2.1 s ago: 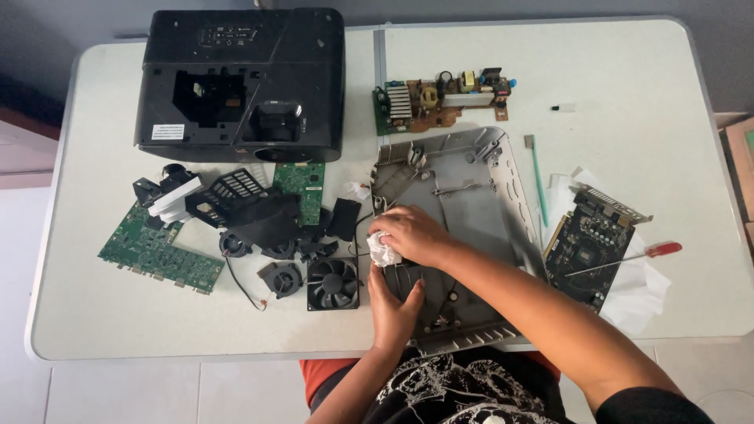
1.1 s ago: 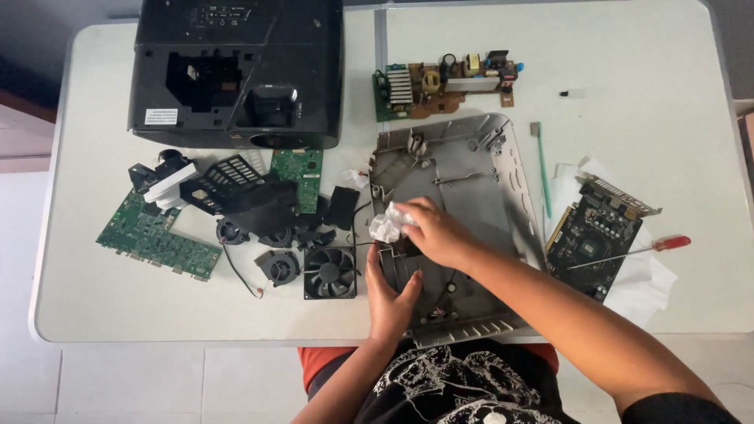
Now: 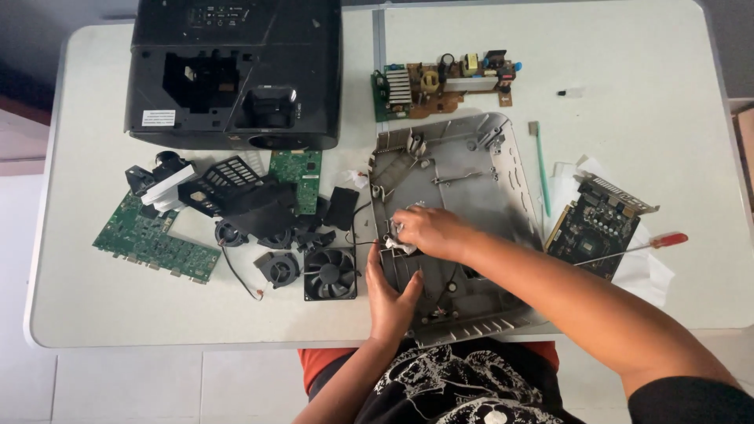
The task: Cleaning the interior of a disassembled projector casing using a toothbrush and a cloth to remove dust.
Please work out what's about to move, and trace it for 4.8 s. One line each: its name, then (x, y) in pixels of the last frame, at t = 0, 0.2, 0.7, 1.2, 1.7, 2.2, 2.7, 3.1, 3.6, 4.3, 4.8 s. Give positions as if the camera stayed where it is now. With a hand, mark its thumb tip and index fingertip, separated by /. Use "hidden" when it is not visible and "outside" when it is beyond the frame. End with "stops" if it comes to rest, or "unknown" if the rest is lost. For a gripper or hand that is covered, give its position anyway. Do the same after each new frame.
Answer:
crumpled white cleaning cloth: (398, 240) (419, 200) (574, 159) (536, 171) stops
mint green toothbrush: (541, 167) (541, 167) (541, 167) (541, 167) (576, 132) (441, 237) (447, 234) (440, 217) (423, 210) (413, 212) (417, 202)
right hand: (406, 238)/(410, 245) (436, 196)/(423, 202) (572, 172)/(574, 155) (543, 184)/(547, 166) (583, 162)/(587, 155) (466, 236)/(459, 230) (471, 232)/(466, 231) (466, 202)/(460, 202) (435, 199)/(431, 176) (421, 203)/(417, 179) (427, 192)/(422, 168)

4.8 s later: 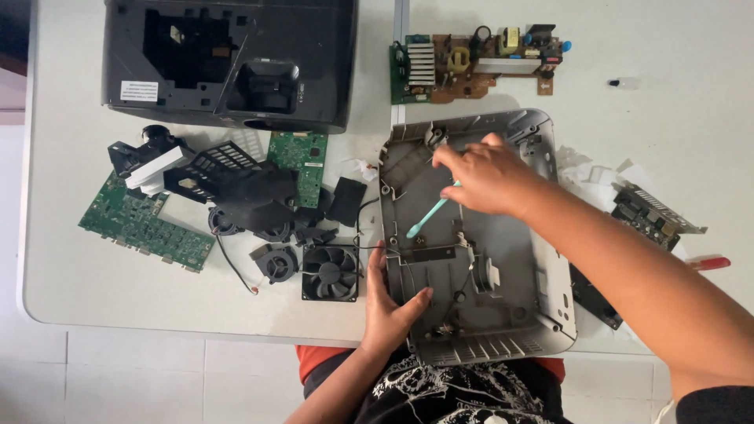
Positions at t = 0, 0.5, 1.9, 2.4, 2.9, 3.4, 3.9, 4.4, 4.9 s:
mint green toothbrush: (432, 211) (453, 229) (441, 282) (441, 261) (442, 279) (435, 296) (426, 283) (425, 275) (425, 275)
left hand: (426, 292)/(381, 247) (426, 293)/(375, 243) (405, 301)/(387, 262) stops
right hand: (444, 195)/(440, 166) (467, 215)/(465, 182) (464, 277)/(467, 256) (466, 258)/(469, 237) (461, 272)/(459, 244) (445, 280)/(449, 265) (433, 269)/(421, 240) (433, 264)/(427, 237) (436, 263)/(427, 237)

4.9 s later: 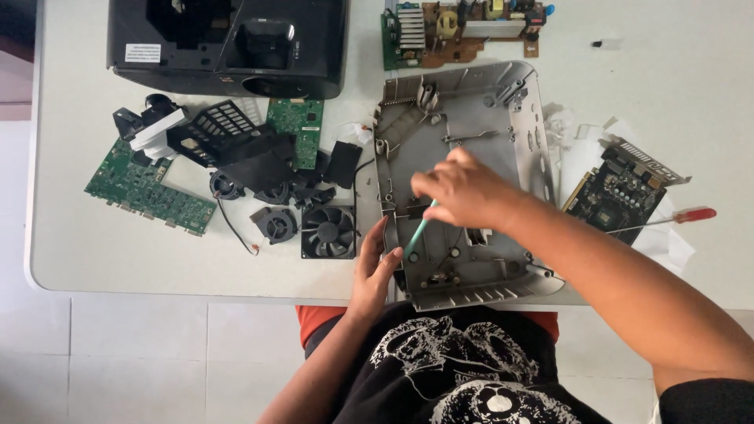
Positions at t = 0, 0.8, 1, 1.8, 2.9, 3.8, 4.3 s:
mint green toothbrush: (421, 228) (426, 209) (420, 209) (430, 217) (429, 229) (447, 215) (446, 196)
left hand: (398, 251)/(383, 218) (397, 251)/(383, 219) (397, 251)/(382, 220) (398, 253)/(383, 220) (400, 237)/(380, 204) (398, 236)/(379, 203) (395, 240)/(375, 208)
right hand: (430, 218)/(422, 191) (435, 202)/(430, 167) (429, 200)/(425, 169) (440, 205)/(424, 175) (438, 217)/(427, 182) (450, 207)/(448, 175) (457, 186)/(460, 157)

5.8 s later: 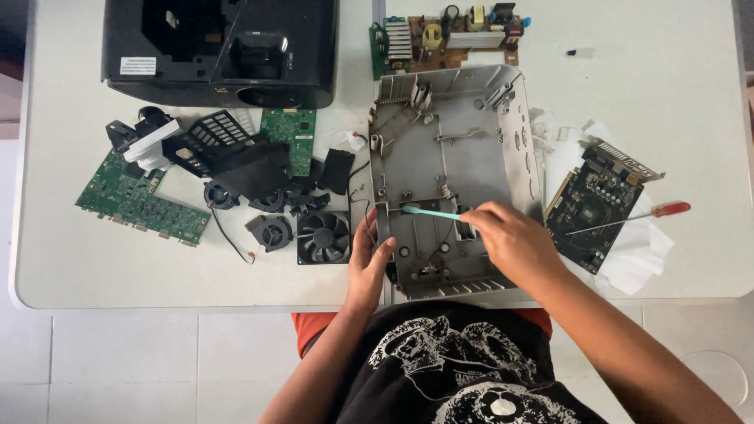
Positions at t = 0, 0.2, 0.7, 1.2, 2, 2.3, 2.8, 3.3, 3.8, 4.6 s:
mint green toothbrush: (441, 214) (450, 210) (466, 212) (436, 221) (432, 217) (439, 225) (427, 224) (429, 217) (432, 239) (423, 245)
right hand: (479, 227)/(467, 219) (490, 225)/(477, 222) (508, 236)/(492, 229) (479, 245)/(459, 235) (474, 238)/(457, 227) (487, 244)/(468, 237) (465, 235)/(446, 229) (468, 226)/(450, 220) (467, 230)/(454, 234) (445, 226)/(438, 226)

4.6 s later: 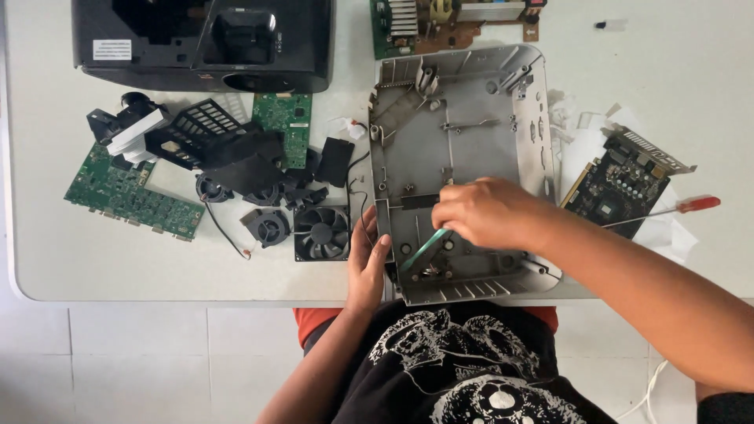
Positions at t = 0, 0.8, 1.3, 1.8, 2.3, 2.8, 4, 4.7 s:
crumpled white cleaning cloth: (558, 111) (558, 111) (558, 111) (558, 111) (558, 111) (575, 118) (433, 194) (422, 214)
mint green toothbrush: (426, 246) (406, 241) (421, 216) (582, 204) hidden hidden hidden hidden
right hand: (450, 226)/(443, 225) (398, 215)/(409, 223) (444, 199)/(449, 197) (625, 222)/(618, 200) (565, 199)/(541, 195) (584, 120)/(587, 100) (450, 212)/(448, 217) (433, 222)/(426, 221)

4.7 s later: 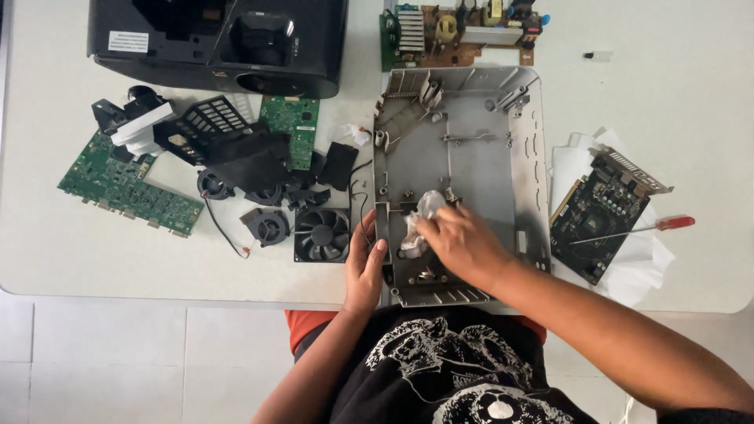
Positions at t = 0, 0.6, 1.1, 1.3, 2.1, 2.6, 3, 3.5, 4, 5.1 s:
crumpled white cleaning cloth: (421, 221) (399, 211) (397, 236) (397, 232) (410, 240) (406, 253) (486, 240) (457, 263) (467, 270) (450, 274)
left hand: (379, 242)/(369, 212) (379, 241)/(370, 213) (376, 242)/(369, 214) (378, 241)/(369, 213) (376, 240)/(373, 214) (377, 237)/(370, 211) (392, 239)/(370, 210) (385, 224)/(363, 201) (383, 225)/(366, 200) (408, 284)/(372, 242)
right hand: (430, 231)/(424, 230) (410, 231)/(406, 234) (408, 238)/(415, 250) (406, 253)/(418, 260) (396, 283)/(422, 279) (405, 263)/(417, 270) (493, 252)/(491, 251) (480, 278)/(462, 282) (490, 276)/(456, 281) (452, 287)/(464, 267)

